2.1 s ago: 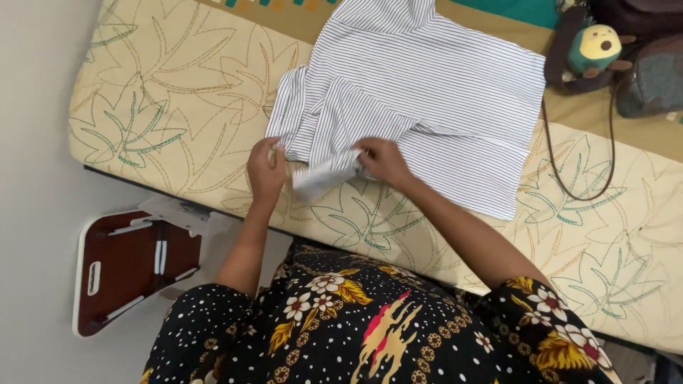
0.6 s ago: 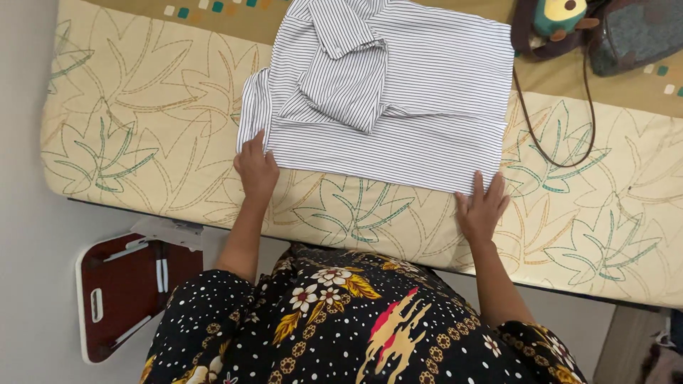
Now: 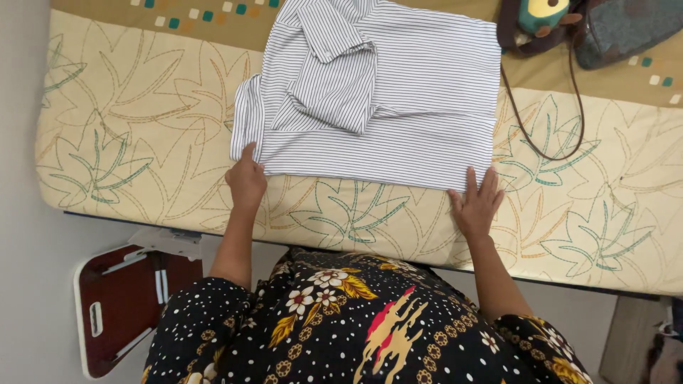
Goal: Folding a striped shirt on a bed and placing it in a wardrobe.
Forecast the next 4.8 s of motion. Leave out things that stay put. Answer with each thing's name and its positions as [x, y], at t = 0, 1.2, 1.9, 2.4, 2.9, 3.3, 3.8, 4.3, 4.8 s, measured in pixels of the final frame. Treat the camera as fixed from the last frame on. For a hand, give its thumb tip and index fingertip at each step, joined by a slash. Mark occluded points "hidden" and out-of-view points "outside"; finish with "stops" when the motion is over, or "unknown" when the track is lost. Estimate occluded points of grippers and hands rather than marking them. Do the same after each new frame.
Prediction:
white striped shirt: [374, 98] [377, 96] [370, 99] [364, 134] [359, 166] [363, 166] [363, 166] [361, 163] [359, 162]
left hand: [260, 167]/[252, 144] [287, 150]/[270, 122] [272, 164]/[287, 145] [256, 201]/[276, 178] [268, 217]/[266, 192] [236, 135]/[232, 127] [235, 144]/[234, 135] [254, 140]/[248, 133] [265, 131]/[253, 117]
right hand: [449, 189]/[472, 167] [442, 166]/[460, 138] [471, 190]/[461, 168] [471, 228]/[458, 205] [455, 255]/[442, 231] [419, 229]/[410, 208] stops

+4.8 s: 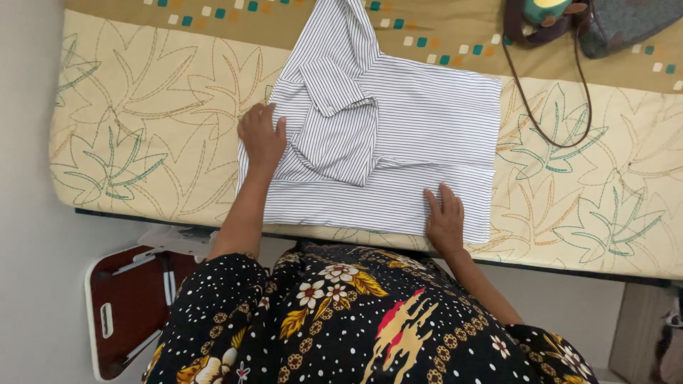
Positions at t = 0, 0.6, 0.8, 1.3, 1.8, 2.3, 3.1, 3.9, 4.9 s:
white striped shirt: [376, 147] [376, 147] [373, 148] [369, 144] [355, 144] [372, 148] stops
left hand: [282, 119]/[270, 105] [325, 109]/[311, 92] [318, 120]/[307, 103] [301, 159]/[293, 141] [314, 141]/[294, 118] [302, 148]/[300, 130] [298, 170]/[303, 166] [294, 174]/[295, 158] [342, 167]/[341, 157]
right hand: [433, 213]/[428, 190] [391, 142]/[382, 130] [354, 117]/[347, 106] [336, 92]/[332, 87] outside [527, 98]/[507, 101] [491, 205]/[502, 187] [398, 205]/[403, 191] [411, 148]/[415, 138]

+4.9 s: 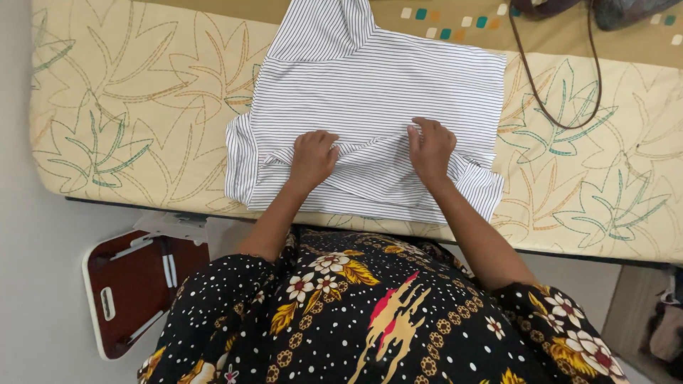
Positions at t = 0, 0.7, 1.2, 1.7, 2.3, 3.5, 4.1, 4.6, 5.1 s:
left hand: [337, 148]/[337, 137] [345, 138]/[339, 141] [338, 140]/[336, 139] [329, 141]/[324, 128] [304, 149]/[304, 131] [366, 156]/[367, 126] [392, 158]/[401, 132] [391, 160]/[399, 133] [337, 148]/[337, 121]
right hand: [411, 127]/[416, 117] [386, 150]/[391, 147] [387, 142]/[382, 137] [393, 113]/[394, 91] [383, 118]/[371, 100] [436, 169]/[439, 150] [485, 182]/[491, 171] [460, 178]/[472, 157] [414, 186]/[432, 157]

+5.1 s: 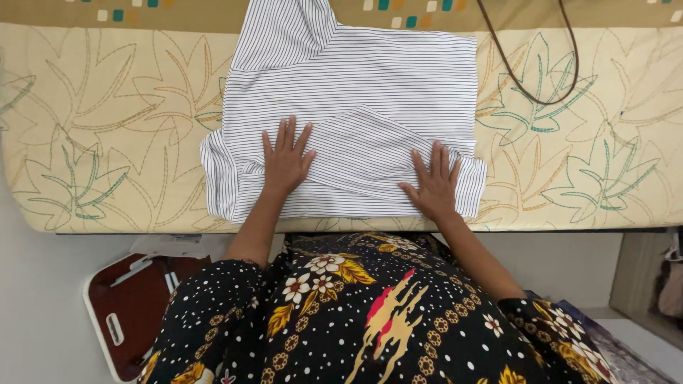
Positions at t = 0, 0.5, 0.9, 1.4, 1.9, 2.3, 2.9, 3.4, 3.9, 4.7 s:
white striped shirt: [348, 126] [349, 126] [349, 126] [346, 127] [355, 130] [354, 132] [359, 127] [354, 125] [347, 133] [341, 169]
left hand: [317, 153]/[313, 125] [363, 176]/[368, 148] [281, 149]/[273, 121] [268, 147]/[256, 120] [213, 165]/[196, 150] [214, 110]/[202, 99] [261, 20]/[254, 19] [257, 10]/[251, 14] [241, 58]/[237, 57] [241, 174]/[236, 171]
right hand: [400, 182]/[414, 150] [380, 184]/[386, 151] [380, 184]/[385, 151] [379, 185]/[384, 151] [380, 186]/[386, 153] [408, 125]/[416, 95] [447, 33]/[446, 27] [449, 37]/[446, 29] [456, 73]/[455, 67] [450, 180]/[448, 174]

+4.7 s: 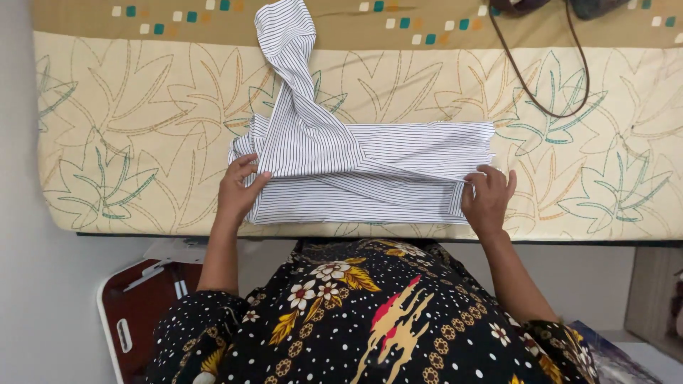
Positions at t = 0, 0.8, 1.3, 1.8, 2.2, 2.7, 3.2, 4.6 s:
left hand: [269, 175]/[263, 172] [289, 104]/[275, 94] [295, 92]/[290, 79] [338, 184]/[347, 181] [335, 181]/[335, 182] [314, 153]/[301, 128] [265, 140]/[259, 121] [332, 156]/[331, 128]
right hand: [470, 186]/[469, 179] [457, 181]/[455, 168] [439, 168]/[437, 157] [417, 143]/[415, 132] [384, 153]/[383, 136] [375, 166]/[383, 137] [448, 142]/[454, 113] [384, 166]/[382, 142]

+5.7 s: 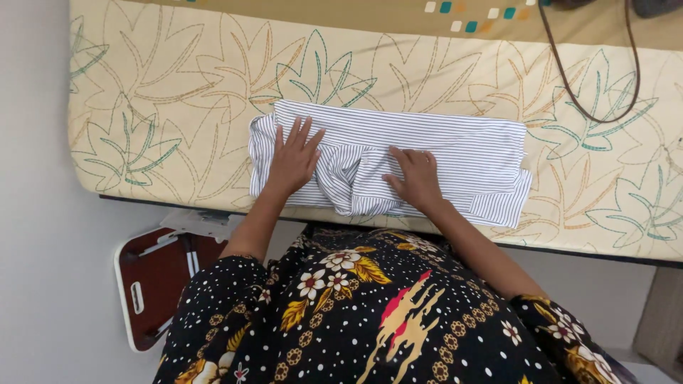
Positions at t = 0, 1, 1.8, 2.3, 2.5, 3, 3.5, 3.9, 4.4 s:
white striped shirt: [391, 164] [371, 174] [371, 174] [380, 171] [384, 171] stops
left hand: [318, 151]/[321, 127] [318, 178]/[322, 149] [304, 177]/[307, 170] [302, 162]/[308, 155] [303, 159]/[308, 153] [321, 161]/[315, 154] [328, 140]/[324, 140] [363, 173]/[365, 146] [356, 172]/[357, 145]
right hand: [387, 175]/[392, 150] [488, 181]/[499, 179] [578, 220]/[559, 210] [562, 208]/[547, 197] [528, 192]/[526, 189] [526, 174]/[533, 168] [519, 178]/[534, 162] [495, 166]/[501, 144] [489, 170]/[532, 154]

